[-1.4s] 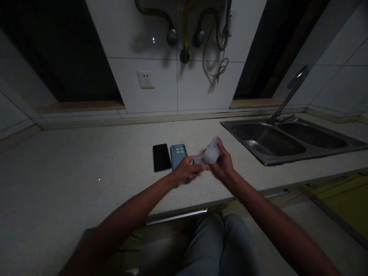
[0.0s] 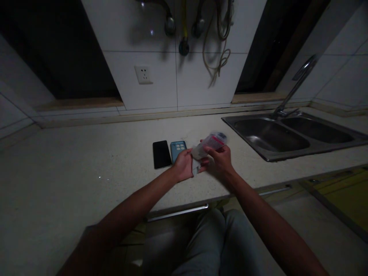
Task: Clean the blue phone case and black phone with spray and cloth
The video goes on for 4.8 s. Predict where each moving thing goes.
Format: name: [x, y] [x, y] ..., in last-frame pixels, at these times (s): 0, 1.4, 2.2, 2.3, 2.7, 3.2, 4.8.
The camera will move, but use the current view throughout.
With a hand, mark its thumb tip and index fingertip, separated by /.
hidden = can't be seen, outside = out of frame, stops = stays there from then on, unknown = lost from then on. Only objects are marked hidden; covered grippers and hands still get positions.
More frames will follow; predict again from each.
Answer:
translucent cleaner bottle with pink label: [209, 146] [212, 148] [226, 141] [225, 141] stops
small white cloth: [196, 166] [189, 171] [184, 164] [182, 158] [182, 154] [185, 144] [196, 142]
blue phone case: [178, 151] [178, 151] [178, 151] [178, 151] [178, 151] [178, 151] [187, 157]
left hand: [194, 149]/[205, 150] [202, 161]/[204, 155] [194, 152]/[198, 150] [187, 145]/[192, 146] [178, 137]/[190, 143] [181, 136]/[180, 135] [182, 141]/[192, 146]
right hand: [204, 147]/[205, 142] [203, 152]/[208, 144] [217, 141]/[223, 139] [215, 142]/[222, 140] [217, 147]/[220, 143] [186, 140]/[187, 139] [196, 137]/[198, 128]

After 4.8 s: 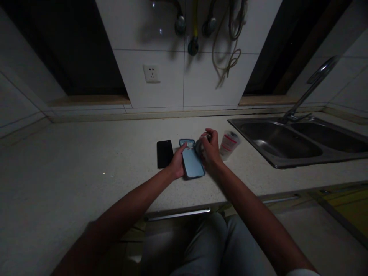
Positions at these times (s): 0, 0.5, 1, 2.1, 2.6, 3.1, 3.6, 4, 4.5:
small white cloth: [201, 143] [188, 140] [186, 152] [193, 143] [190, 144] [185, 156] [195, 160] [191, 141] [186, 159]
blue phone case: [191, 159] [195, 160] [187, 154] [191, 158] [192, 159] [188, 153] [189, 153] [191, 155] [187, 152]
left hand: [187, 142]/[197, 147] [185, 141]/[201, 147] [180, 140]/[198, 146] [187, 141]/[202, 148] [186, 140]/[202, 147] [180, 138]/[196, 142] [182, 139]/[197, 143] [186, 140]/[199, 146] [180, 138]/[194, 143]
right hand: [201, 138]/[204, 129] [188, 145]/[184, 145] [186, 162]/[179, 159] [196, 143]/[192, 142] [193, 148]/[185, 145] [190, 165]/[183, 167] [200, 160]/[194, 161] [192, 141]/[188, 140] [189, 160]/[187, 163]

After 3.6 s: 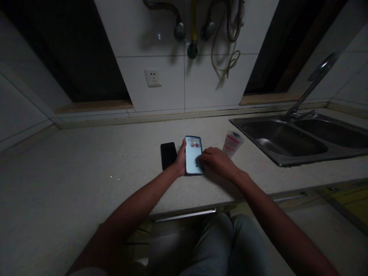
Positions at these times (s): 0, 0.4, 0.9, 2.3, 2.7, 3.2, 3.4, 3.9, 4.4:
small white cloth: [198, 161] [194, 142] [190, 161] [200, 149] [205, 164] [190, 145] [186, 154] [186, 170] [198, 168]
blue phone case: [194, 155] [195, 158] [192, 155] [189, 155] [189, 157] [197, 164] [197, 164] [192, 157] [192, 159]
left hand: [185, 140]/[200, 145] [189, 141]/[202, 147] [183, 140]/[197, 145] [190, 141]/[190, 143] [186, 142]/[193, 142] [185, 141]/[199, 145] [183, 141]/[195, 146] stops
right hand: [204, 160]/[198, 162] [195, 143]/[191, 142] [193, 161]/[191, 165] [197, 150]/[198, 147] [201, 164]/[202, 162] [195, 154]/[190, 147] [190, 161]/[183, 155] [192, 178]/[185, 179] [203, 173]/[198, 174]

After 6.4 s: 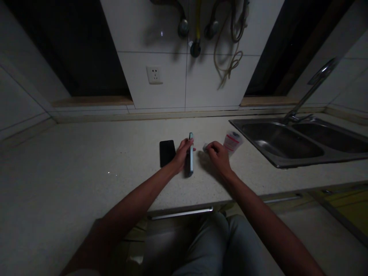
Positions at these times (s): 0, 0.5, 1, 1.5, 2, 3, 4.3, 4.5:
small white cloth: [206, 148] [204, 151] [203, 152] [199, 153] [206, 145] [191, 164] [187, 163] [186, 163]
blue phone case: [191, 154] [201, 160] [199, 157] stops
phone with black screen and white back: [167, 153] [167, 153] [169, 153] [175, 154] [189, 158] [190, 156] stops
left hand: [192, 140]/[193, 140] [199, 152]/[195, 143] [178, 150]/[167, 145] [184, 152]/[177, 148] [185, 143]/[197, 146] [179, 142]/[196, 143] [180, 141]/[195, 142] [179, 141]/[195, 140]
right hand: [210, 149]/[208, 151] [204, 149]/[204, 148] [204, 152]/[203, 149] [202, 153]/[200, 151] [208, 144]/[206, 140] [198, 170]/[191, 176] [187, 155]/[181, 158] [188, 170]/[181, 174]

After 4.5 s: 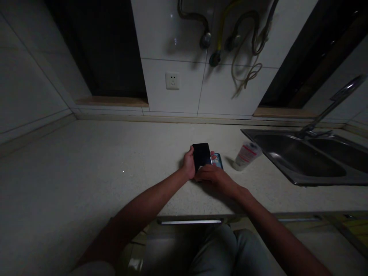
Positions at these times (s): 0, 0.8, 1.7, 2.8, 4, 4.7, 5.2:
small white cloth: [200, 169] [196, 160] [207, 141] [208, 144] [209, 147] [197, 155] [202, 171]
phone with black screen and white back: [202, 160] [200, 157] [201, 163] [199, 166] [202, 165] [199, 161] [190, 155]
left hand: [193, 146]/[208, 147] [190, 143]/[206, 144] [198, 145]/[209, 151] [203, 148]/[211, 149] [197, 147]/[206, 149] [192, 145]/[199, 146] [183, 144]/[193, 141]
right hand: [201, 177]/[194, 180] [197, 169]/[191, 171] [209, 141]/[206, 138] [207, 144]/[207, 143] [208, 148]/[206, 148] [198, 157]/[195, 155] [201, 174]/[199, 173]

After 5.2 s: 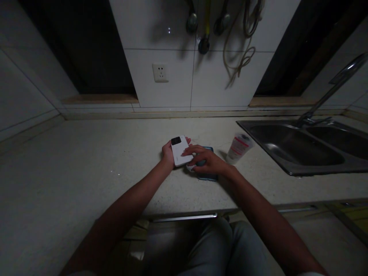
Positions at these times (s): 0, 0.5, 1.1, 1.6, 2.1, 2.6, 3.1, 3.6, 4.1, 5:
small white cloth: [191, 167] [204, 154] [196, 144] [198, 142] [198, 142] [196, 141] [187, 158] [197, 164] [196, 152] [204, 148]
phone with black screen and white back: [182, 151] [182, 150] [190, 159] [190, 157] [191, 158] [195, 165] [194, 161] [189, 156] [191, 154] [192, 149]
left hand: [173, 140]/[185, 137] [175, 140]/[186, 136] [187, 141]/[197, 142] [185, 141]/[197, 142] [185, 140]/[198, 142] [186, 140]/[205, 148] [180, 138]/[198, 142] [181, 140]/[195, 140] [186, 135]/[192, 138] [190, 144]/[186, 137]
right hand: [191, 170]/[188, 169] [197, 157]/[196, 157] [198, 145]/[194, 142] [200, 143]/[196, 140] [199, 144]/[197, 141] [198, 142]/[194, 140] [189, 160]/[182, 160] [196, 165]/[194, 170] [195, 153]/[194, 153] [204, 140]/[200, 144]

